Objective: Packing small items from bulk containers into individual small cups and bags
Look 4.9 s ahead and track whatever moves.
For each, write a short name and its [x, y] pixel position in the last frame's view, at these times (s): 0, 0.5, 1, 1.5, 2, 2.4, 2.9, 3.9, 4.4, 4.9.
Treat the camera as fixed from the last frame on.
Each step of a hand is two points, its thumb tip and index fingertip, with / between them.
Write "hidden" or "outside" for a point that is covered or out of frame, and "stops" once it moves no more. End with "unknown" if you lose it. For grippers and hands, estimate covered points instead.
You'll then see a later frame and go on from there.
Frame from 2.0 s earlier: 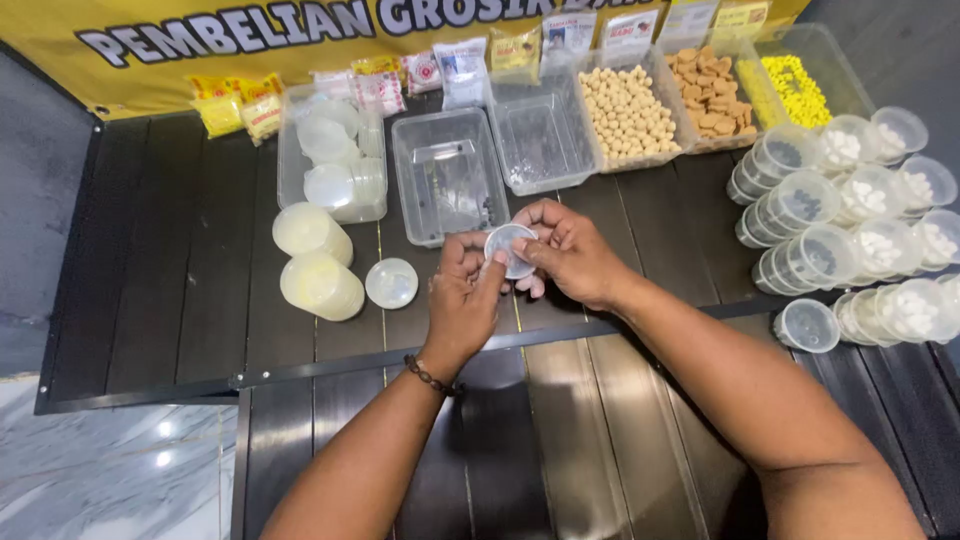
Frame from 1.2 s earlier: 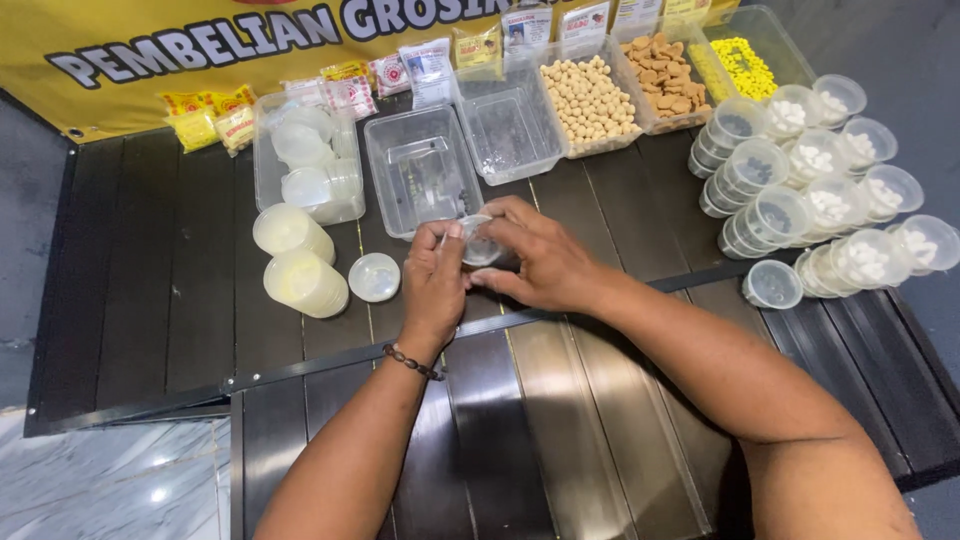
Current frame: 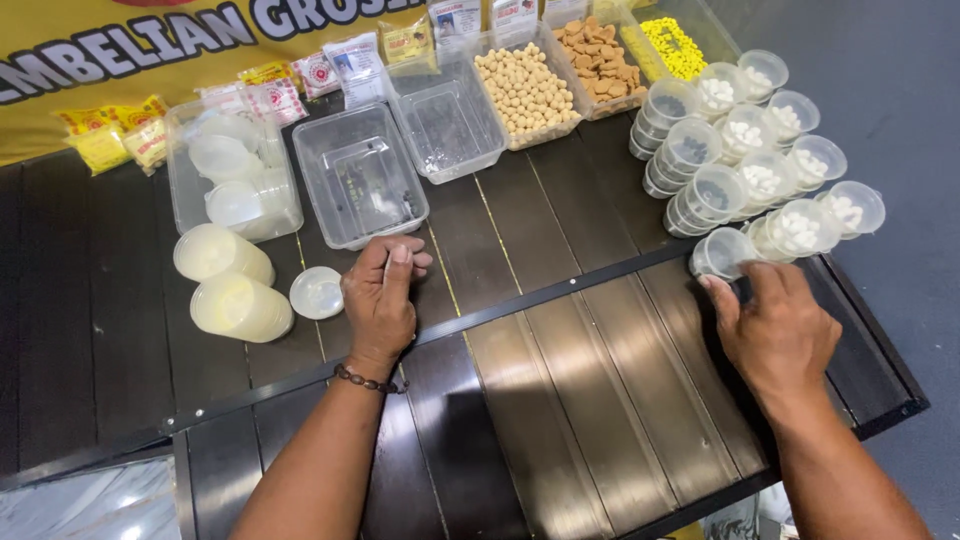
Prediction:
small clear plastic cup: [317, 293] [317, 293] [317, 293] [317, 293] [300, 285] [369, 245] [420, 270] [453, 294] stops
left hand: [397, 247]/[420, 248] [457, 267]/[445, 268] [485, 302]/[473, 289] [480, 290]/[459, 306] [462, 278]/[447, 269] [438, 272]/[414, 246] [448, 281]/[423, 250] [469, 322]/[462, 272] stops
right hand: [708, 282]/[747, 269] [702, 280]/[743, 261] [428, 222]/[432, 203] [317, 306]/[334, 284] [328, 303]/[335, 294] [367, 254]/[384, 247] [380, 255]/[411, 268] [349, 255]/[381, 232] [345, 271]/[387, 236] [326, 250]/[384, 235]

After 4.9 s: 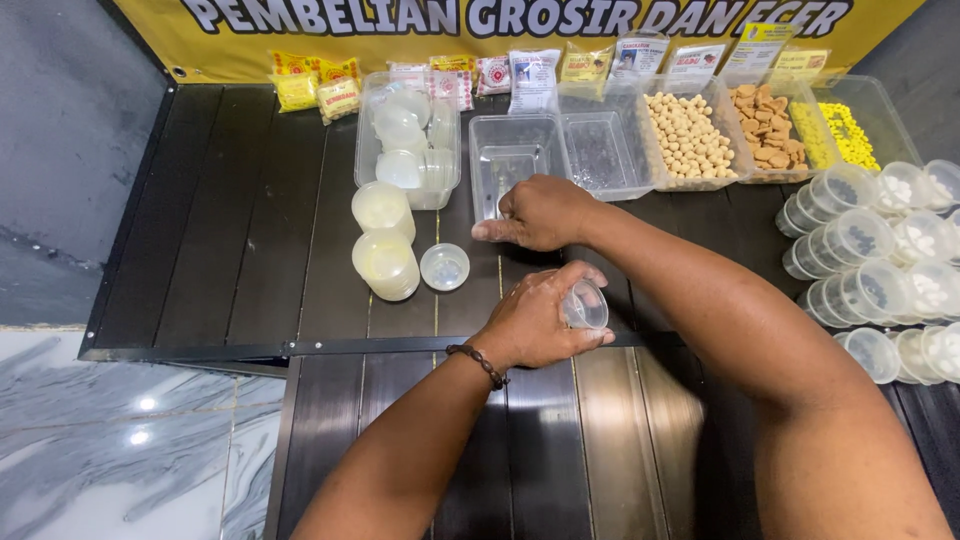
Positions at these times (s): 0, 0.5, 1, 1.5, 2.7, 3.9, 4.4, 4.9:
small clear plastic cup: [585, 306] [569, 270] [562, 275] [586, 308] [582, 304] [562, 286] [588, 303] [587, 304]
left hand: [603, 343]/[604, 286] [592, 297]/[571, 248] [591, 298]/[578, 256] [600, 345]/[601, 292] [596, 339]/[601, 286] [594, 301]/[586, 289] [605, 345]/[610, 281] [602, 344]/[603, 281]
right hand: [474, 233]/[522, 235] [536, 168]/[560, 213] [539, 209]/[559, 240] [488, 243]/[529, 217] [480, 245]/[530, 241] [530, 255]/[551, 248] [499, 231]/[501, 218] [493, 201]/[501, 195]

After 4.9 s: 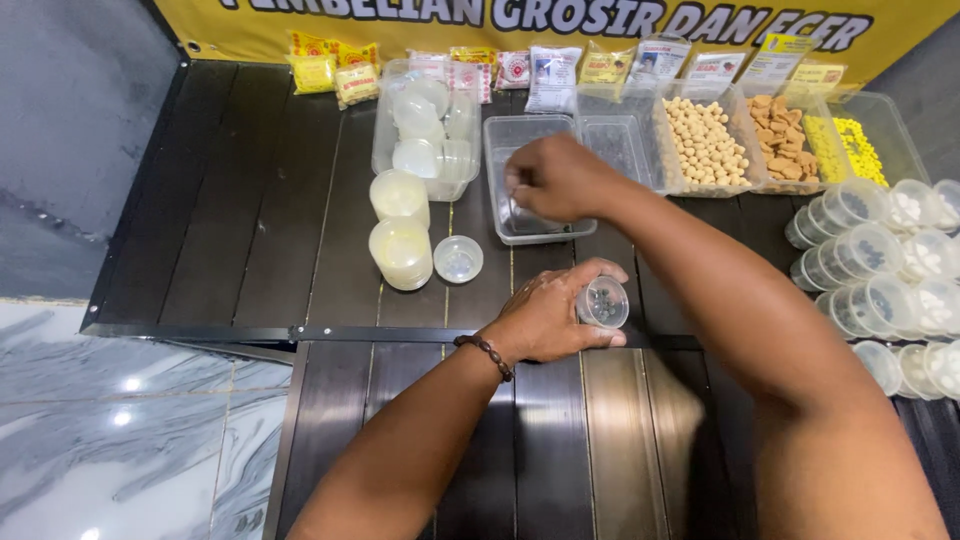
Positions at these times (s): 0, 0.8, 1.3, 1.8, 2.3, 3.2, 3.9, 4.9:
small clear plastic cup: [603, 303] [610, 305] [605, 304] [605, 301] [604, 302] [582, 264] hidden [584, 267]
left hand: [617, 344]/[620, 281] [621, 345]/[619, 288] [614, 341]/[614, 285] [614, 342]/[610, 286] [620, 340]/[608, 289] [602, 291]/[581, 248] [602, 303]/[576, 304] [606, 294]/[593, 246]
right hand: [511, 196]/[519, 190] [566, 175]/[564, 170] [545, 161]/[550, 165] [546, 159]/[548, 166] [556, 157]/[557, 165] [563, 219]/[568, 213] [404, 129]/[410, 111] [651, 239]/[669, 243]

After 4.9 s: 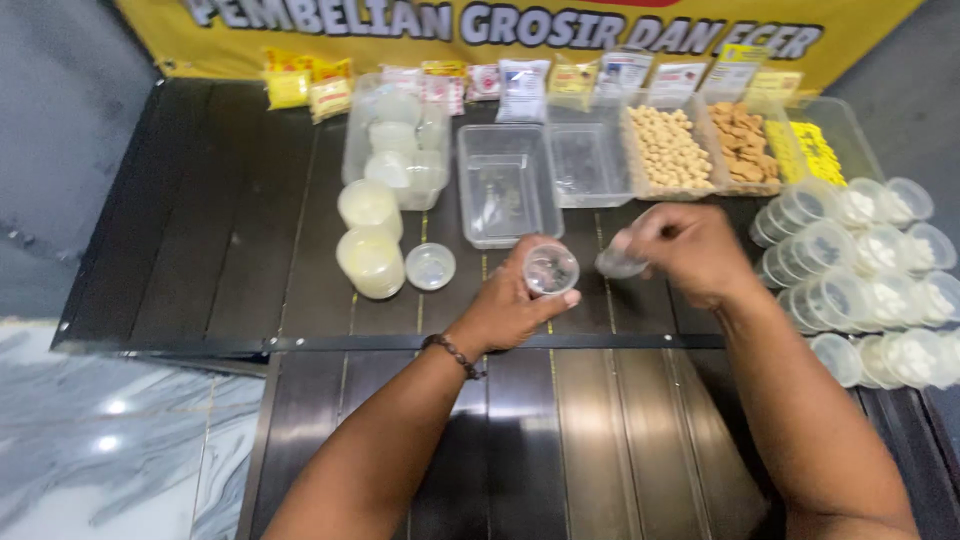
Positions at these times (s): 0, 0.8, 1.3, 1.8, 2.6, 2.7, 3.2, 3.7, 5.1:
small clear plastic cup: [550, 270] [573, 293] stops
round clear cup lid: [621, 261] [616, 301] [603, 302] [561, 261] [552, 271] [556, 275] [551, 264] [558, 277] [551, 275]
left hand: [573, 295]/[560, 249] [589, 323]/[560, 238] [558, 268]/[553, 242] [546, 251]/[551, 246] [543, 252]/[545, 246] [546, 254]/[549, 248] [538, 250]/[534, 247] [546, 251]/[546, 249] [543, 254]/[543, 245]
right hand: [616, 241]/[633, 245] [605, 271]/[612, 287] [588, 272]/[603, 289] [565, 249]/[566, 230] [555, 262]/[555, 241] [560, 259]/[558, 245] [568, 265]/[559, 244] [559, 258]/[560, 253] [555, 256]/[553, 248]

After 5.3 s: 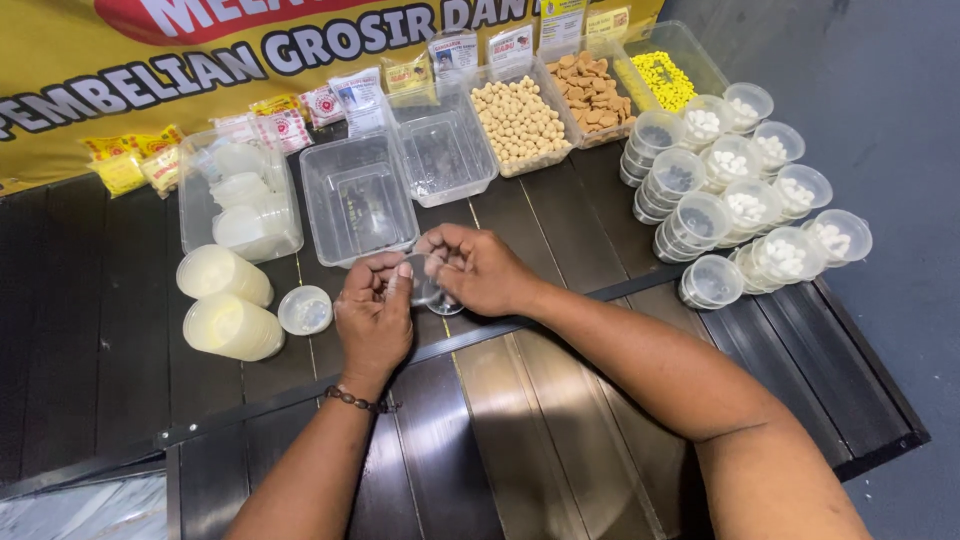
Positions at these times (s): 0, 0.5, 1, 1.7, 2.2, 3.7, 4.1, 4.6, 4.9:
small clear plastic cup: [444, 297] [444, 297] [444, 297] [444, 297] [444, 297] [430, 276] stops
right hand: [426, 269]/[419, 250] [431, 265]/[424, 256] [435, 266]/[424, 244] [434, 264]/[425, 244] [432, 271]/[427, 259] [443, 255]/[441, 255] [433, 258]/[436, 249] [434, 266]/[432, 260] [433, 266]/[432, 256]

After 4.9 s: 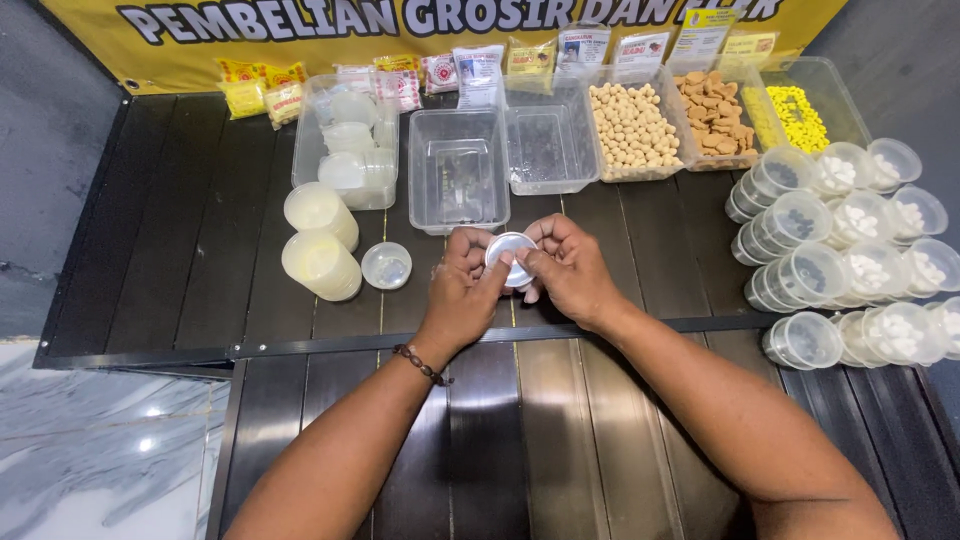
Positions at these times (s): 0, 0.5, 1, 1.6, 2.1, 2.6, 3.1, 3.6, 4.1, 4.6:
right hand: [520, 253]/[520, 244] [522, 263]/[515, 252] [522, 256]/[519, 243] [515, 266]/[514, 256] [523, 259]/[522, 248] [516, 270]/[515, 258] [522, 261]/[520, 245] [522, 271]/[517, 258] [522, 262]/[519, 254] [505, 281]/[519, 233]

